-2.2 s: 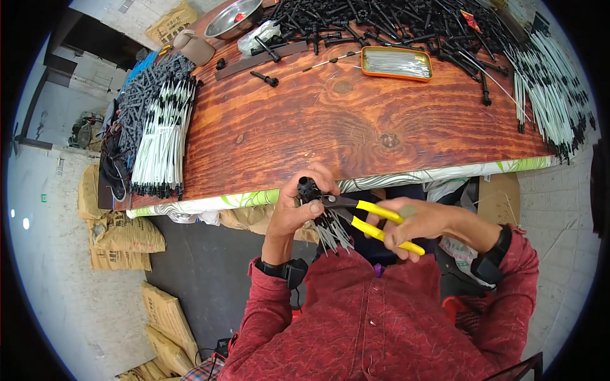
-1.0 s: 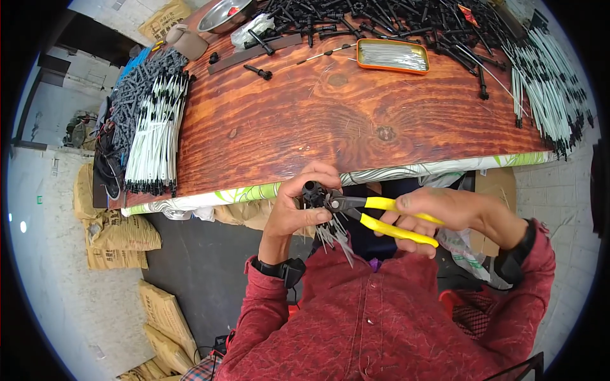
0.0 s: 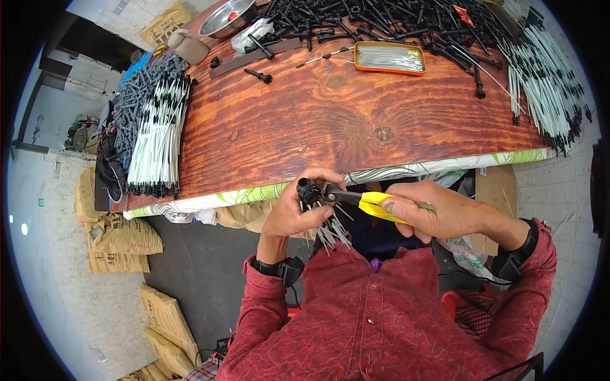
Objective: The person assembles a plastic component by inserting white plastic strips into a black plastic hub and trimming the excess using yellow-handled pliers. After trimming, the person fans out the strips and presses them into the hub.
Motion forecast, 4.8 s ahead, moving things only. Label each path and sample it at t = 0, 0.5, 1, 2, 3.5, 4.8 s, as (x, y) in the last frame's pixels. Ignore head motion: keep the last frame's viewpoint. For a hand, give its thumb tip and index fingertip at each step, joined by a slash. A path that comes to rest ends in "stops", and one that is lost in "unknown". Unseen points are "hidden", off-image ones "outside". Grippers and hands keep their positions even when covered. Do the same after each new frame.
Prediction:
yellow-handled pliers: (370, 203) (375, 203) (378, 185) (374, 183) (399, 130) (399, 130)
black hub with white strips: (320, 213) (325, 212) (324, 203) (329, 198) (361, 217) (371, 182)
left hand: (331, 213)/(336, 180) (338, 213)/(340, 180) (341, 202)/(334, 168) (344, 192)/(342, 165) (288, 196)/(288, 191) (332, 199)/(356, 201)
right hand: (386, 205)/(397, 223) (391, 207)/(401, 217) (395, 193)/(403, 200) (387, 191)/(398, 196) (361, 228)/(357, 183) (353, 213)/(348, 192)

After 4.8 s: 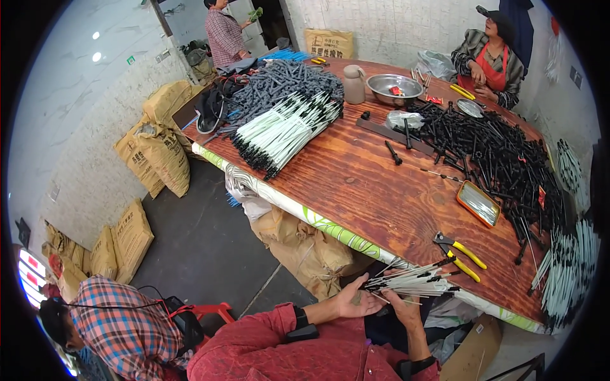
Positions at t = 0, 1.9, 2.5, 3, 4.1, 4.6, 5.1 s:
black hub with white strips: (408, 281) (406, 288) (347, 302) (347, 305) (362, 295) (365, 292) (367, 292)
left hand: (369, 275)/(384, 288) (326, 215)/(370, 221) (340, 234)/(381, 240) (373, 250)/(381, 280) (385, 254)/(396, 272) (384, 254)/(397, 274) (384, 250)/(401, 274)
right hand: (383, 293)/(390, 277) (374, 301)/(382, 279) (347, 315)/(356, 272) (351, 316)/(356, 288) (352, 312)/(361, 288) stops

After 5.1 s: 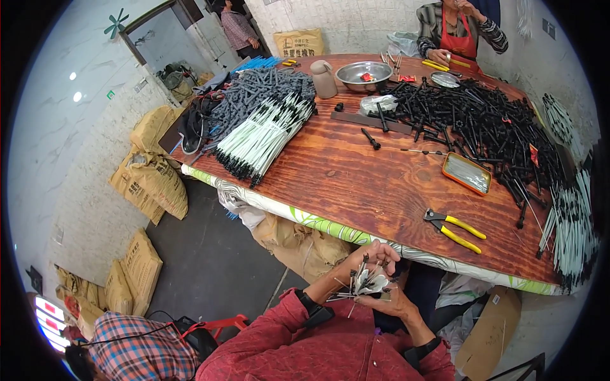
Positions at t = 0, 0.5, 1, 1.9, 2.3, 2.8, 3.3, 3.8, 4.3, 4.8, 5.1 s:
black hub with white strips: (366, 281) (369, 281) (363, 290) (366, 262) (357, 271) (357, 288) (361, 291) (365, 288) stops
left hand: (375, 236)/(398, 258) (377, 235)/(398, 255) (362, 231)/(389, 243) (348, 268)/(362, 235) (342, 265)/(352, 238) (351, 284)/(364, 266) (353, 291)/(368, 277) (358, 298)/(362, 280) (364, 291)/(363, 277) (354, 294)/(357, 284) (354, 293)/(358, 283)
right hand: (358, 302)/(363, 278) (362, 297)/(365, 265) (362, 302)/(361, 263) (363, 284)/(372, 255) (361, 292)/(370, 261) (362, 295)/(365, 270) (366, 294)/(368, 272) (370, 290)/(374, 270) (369, 297)/(372, 269) (409, 286)/(384, 258) (385, 293)/(377, 268)

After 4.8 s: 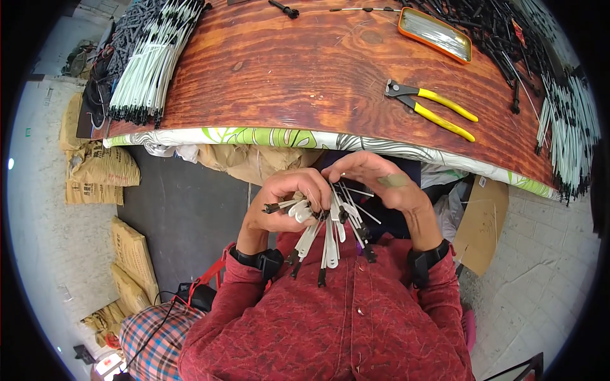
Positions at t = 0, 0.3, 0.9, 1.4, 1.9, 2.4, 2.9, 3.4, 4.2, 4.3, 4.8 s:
black hub with white strips: (325, 215) (325, 212) (326, 207) (327, 200) (324, 198) (345, 185) (339, 194) (344, 199) stops
left hand: (313, 224)/(312, 209) (312, 222)/(313, 207) (312, 213)/(312, 201) (317, 207)/(316, 193) (321, 202)/(316, 186) (338, 187)/(333, 172) (318, 188)/(331, 184) (333, 176)/(335, 188) (337, 187)/(335, 188) (338, 182)/(336, 185) (333, 188)/(342, 187)
right hand: (385, 203)/(340, 162) (354, 213)/(334, 179) (339, 207)/(332, 188) (332, 204)/(333, 188) (329, 206)/(328, 189) (344, 192)/(348, 177) (343, 199)/(342, 183) (349, 208)/(348, 193) (347, 215)/(347, 199) (347, 216)/(347, 200) (356, 209)/(354, 195)

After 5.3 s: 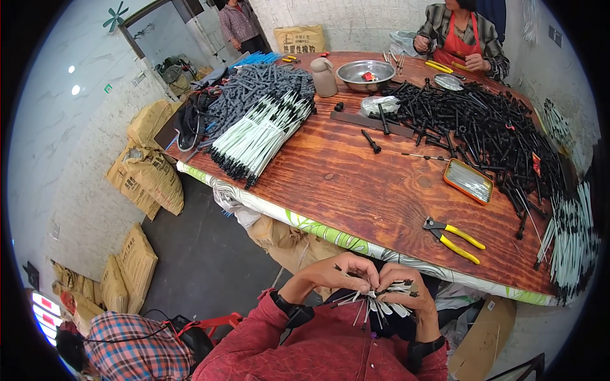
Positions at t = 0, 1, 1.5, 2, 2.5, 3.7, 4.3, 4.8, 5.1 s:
black hub with white strips: (375, 295) (376, 286) (371, 293) (369, 296) (370, 291) (372, 299) (370, 289) (370, 285) (369, 284)
left hand: (367, 290)/(375, 287) (360, 292)/(374, 277) (364, 294)/(369, 282) (363, 299)/(364, 290) (364, 294)/(364, 285) (348, 315)/(352, 307) (347, 300)/(352, 294) (346, 295)/(353, 290) (344, 294)/(352, 290)
right hand: (379, 301)/(380, 291) (377, 292)/(381, 284) (372, 298)/(376, 288) (371, 303)/(374, 293) (372, 295)/(377, 285) (381, 294)/(387, 275) (380, 293)/(384, 271) (388, 295)/(387, 279) (398, 275)/(387, 265)

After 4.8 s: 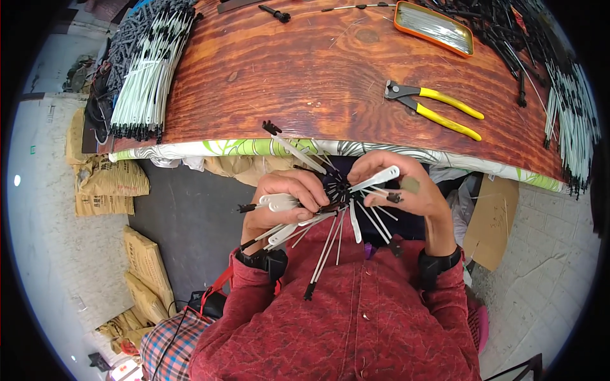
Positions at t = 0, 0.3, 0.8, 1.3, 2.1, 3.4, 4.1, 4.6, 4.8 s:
black hub with white strips: (333, 197) (330, 198) (328, 197) (325, 198) (332, 203) (317, 207) stops
left hand: (304, 223)/(313, 211) (301, 222)/(311, 212) (300, 222)/(309, 214) (297, 211)/(303, 207) (305, 212)/(312, 203) (290, 220)/(293, 206) (292, 215)/(290, 199) (292, 210)/(287, 194) (293, 212)/(286, 195)
right hand: (363, 203)/(355, 180) (367, 173)/(347, 161) (325, 160)/(311, 119) (307, 173)/(297, 159) (329, 183)/(325, 172) (319, 178)/(318, 160) (320, 188)/(321, 181) stops

